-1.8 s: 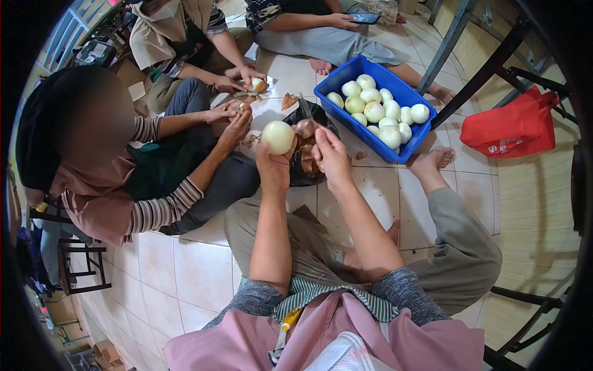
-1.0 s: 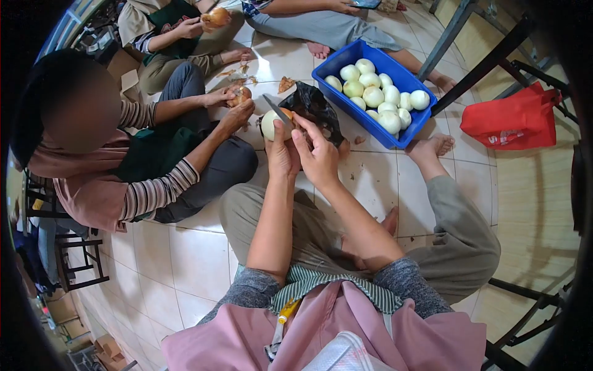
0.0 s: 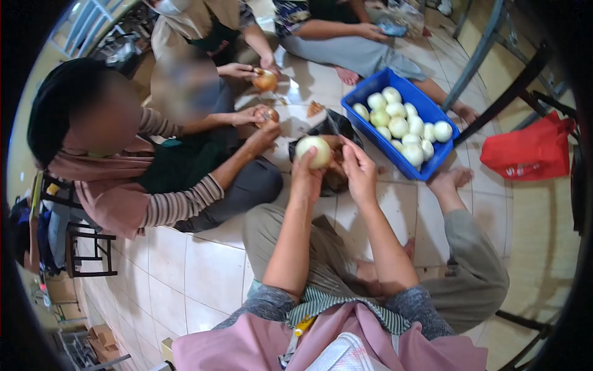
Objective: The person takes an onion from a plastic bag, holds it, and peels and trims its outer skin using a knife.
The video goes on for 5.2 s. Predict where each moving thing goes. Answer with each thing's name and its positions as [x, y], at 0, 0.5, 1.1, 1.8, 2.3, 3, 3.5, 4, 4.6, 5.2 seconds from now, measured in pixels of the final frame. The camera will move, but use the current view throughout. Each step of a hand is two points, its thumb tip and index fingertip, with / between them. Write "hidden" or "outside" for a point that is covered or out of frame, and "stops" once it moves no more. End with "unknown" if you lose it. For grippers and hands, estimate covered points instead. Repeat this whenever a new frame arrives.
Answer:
pale peeled onion: [313, 152] [301, 152] [310, 148] [311, 154] [313, 153] [313, 153] [314, 155] [317, 156] [315, 155] [310, 156]
small kitchen knife: [335, 129] [352, 132] [326, 133] [309, 141] [323, 141] [311, 141] [313, 144] [317, 139] [320, 139] [313, 141]
left hand: [311, 147]/[318, 140] [284, 150]/[307, 140] [320, 155]/[307, 132] [327, 165]/[312, 139] [327, 163]/[307, 138] [335, 162]/[306, 138] [333, 163]/[308, 141] [333, 163]/[310, 141] [331, 162]/[308, 141] [328, 162]/[303, 143]
right hand: [347, 147]/[341, 139] [357, 144]/[350, 140] [335, 150]/[335, 138] [328, 157]/[325, 143] [333, 155]/[330, 143] [329, 158]/[327, 144] [332, 157]/[330, 151] [335, 156]/[331, 144] [332, 152]/[330, 143] [323, 153]/[322, 143]

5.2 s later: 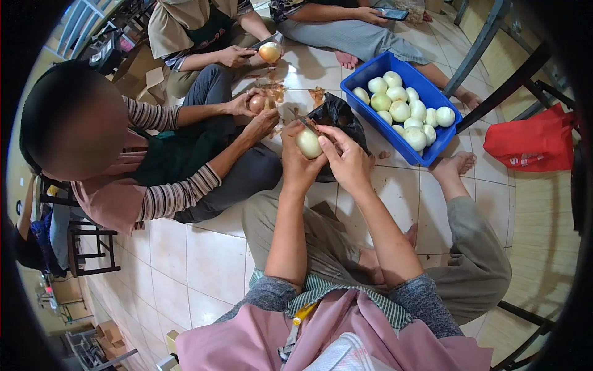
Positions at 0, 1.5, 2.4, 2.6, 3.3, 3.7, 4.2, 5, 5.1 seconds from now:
small kitchen knife: [310, 126] [335, 119] [300, 130] [316, 123] [319, 126] [313, 128] [333, 119] [302, 121] [315, 122]
left hand: [327, 148]/[300, 128] [288, 132]/[303, 120] [285, 128]/[305, 124] [286, 126]/[308, 124] [305, 134]/[309, 126] [319, 140]/[302, 123] [315, 145]/[305, 126] [298, 135]/[295, 119] [298, 136]/[294, 120]
right hand: [321, 138]/[320, 128] [343, 131]/[337, 133] [317, 143]/[318, 128] [329, 133]/[325, 122] [331, 137]/[328, 127] [329, 139]/[326, 128] [338, 127]/[330, 123] [322, 138]/[320, 125] [329, 133]/[325, 124]

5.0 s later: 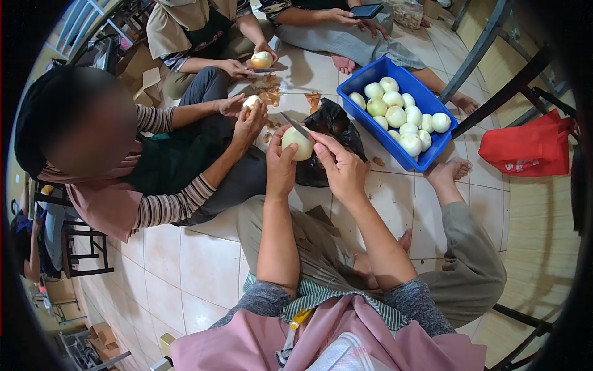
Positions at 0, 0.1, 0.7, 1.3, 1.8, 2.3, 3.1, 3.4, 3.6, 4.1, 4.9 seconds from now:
pale peeled onion: [297, 144] [298, 143] [300, 142] [301, 144] [302, 145] [298, 142] [296, 144] [301, 143] [295, 140] [297, 140] [361, 130]
small kitchen knife: [298, 128] [311, 129] [326, 119] [298, 137] [302, 138] [331, 127] [290, 135] [316, 127] [327, 127] [327, 128] [383, 122]
left hand: [295, 142]/[291, 126] [294, 143]/[291, 126] [293, 141]/[295, 125] [291, 141]/[299, 127] [293, 143]/[298, 130] [284, 139]/[290, 127] [293, 141]/[294, 128] [297, 138]/[292, 127] [290, 135]/[289, 126] [305, 141]/[282, 125] [351, 159]/[309, 116]
right hand: [318, 145]/[317, 132] [325, 141]/[322, 131] [333, 136]/[326, 125] [317, 153]/[316, 136] [319, 153]/[315, 138] [339, 137]/[333, 138] [313, 153]/[311, 135] [328, 139]/[321, 131] [337, 137]/[328, 144] [325, 148]/[327, 146] [369, 129]/[370, 132]

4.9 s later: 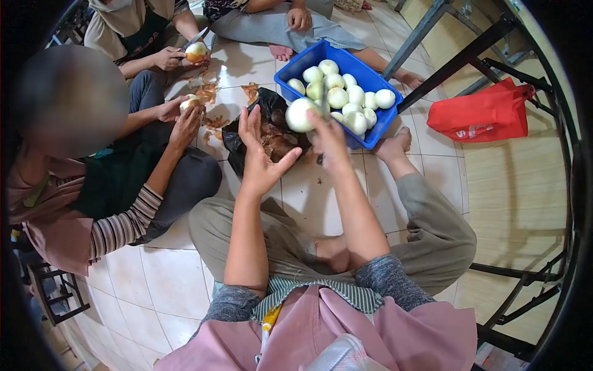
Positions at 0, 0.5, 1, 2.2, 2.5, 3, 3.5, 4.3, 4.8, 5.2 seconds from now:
pale peeled onion: [302, 115] [337, 106] stops
small kitchen knife: [324, 104] [320, 119] [328, 145] [315, 141] [339, 137] [269, 132] [265, 119] [234, 145] [233, 144] [243, 129]
brown-skinned onion: hidden hidden hidden [251, 136] [250, 133] [246, 137] [253, 144] [241, 143] [241, 145] [250, 147]
left hand: [294, 146]/[245, 107] [266, 155]/[253, 149] [283, 151]/[279, 144] [233, 126]/[260, 127] [227, 131]/[258, 124] [228, 128]/[252, 127] [239, 130]/[254, 132] [220, 137]/[234, 130] [220, 139]/[237, 131] [236, 139]/[237, 132]
right hand: [310, 112]/[312, 116] [306, 135]/[311, 125] [309, 160]/[323, 146] [328, 155]/[326, 145] [326, 148]/[330, 145] [256, 142]/[266, 122] [274, 132]/[276, 130] [252, 158]/[259, 131] [252, 159]/[259, 132] [259, 146]/[267, 128]

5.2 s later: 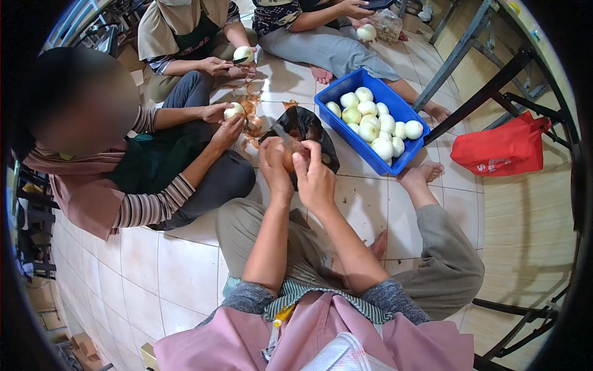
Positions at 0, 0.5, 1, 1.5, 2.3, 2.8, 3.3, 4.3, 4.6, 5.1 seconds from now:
small kitchen knife: [285, 137] [281, 140] [280, 143] [279, 143] [302, 136] [319, 137] [291, 142] [324, 132] [281, 155] [275, 158]
brown-skinned onion: [288, 155] [285, 156] [285, 159] [283, 158] [294, 155] [275, 149] [281, 148] [278, 157] [282, 158] [283, 162]
left hand: [278, 146]/[278, 140] [267, 141]/[278, 141] [267, 141]/[287, 146] [267, 140]/[291, 146] [282, 139]/[299, 143] [258, 139]/[276, 138] [265, 139]/[282, 139] [258, 144]/[277, 146] [266, 142]/[281, 150] [268, 145]/[280, 156]
right hand: [298, 154]/[306, 141] [297, 160]/[300, 138] [300, 161]/[298, 142] [304, 161]/[301, 144] [317, 146]/[310, 154] [325, 141]/[319, 146] [308, 154]/[309, 139] [324, 141]/[319, 136] [299, 165]/[300, 146] [297, 168]/[293, 154]

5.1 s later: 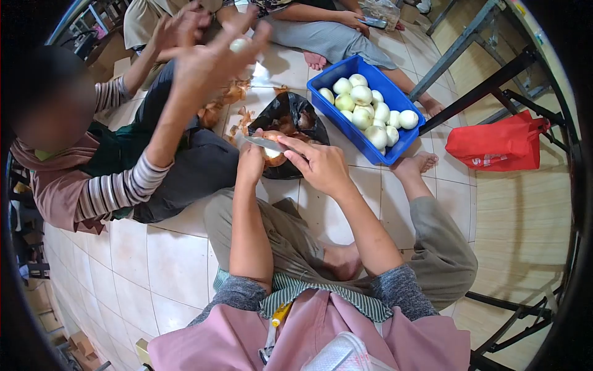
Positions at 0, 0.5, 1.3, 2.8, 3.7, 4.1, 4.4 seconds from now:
small kitchen knife: [263, 143] [291, 119] [292, 118] [291, 112] [314, 112] [319, 105] [330, 106]
brown-skinned onion: [271, 148] [280, 146] [287, 135] [284, 135] [282, 131] [274, 130] [243, 128]
left hand: [256, 129]/[269, 142] [261, 129]/[277, 137] [277, 129]/[280, 115] [292, 141]/[278, 116] [275, 133]/[271, 114] [260, 121]/[275, 115] [224, 126]/[250, 111]
right hand: [288, 154]/[283, 139] [304, 134]/[301, 127] [306, 134]/[304, 125] [307, 131]/[303, 121] [318, 117]/[315, 112] [326, 113]/[322, 111] [333, 113]/[326, 110]

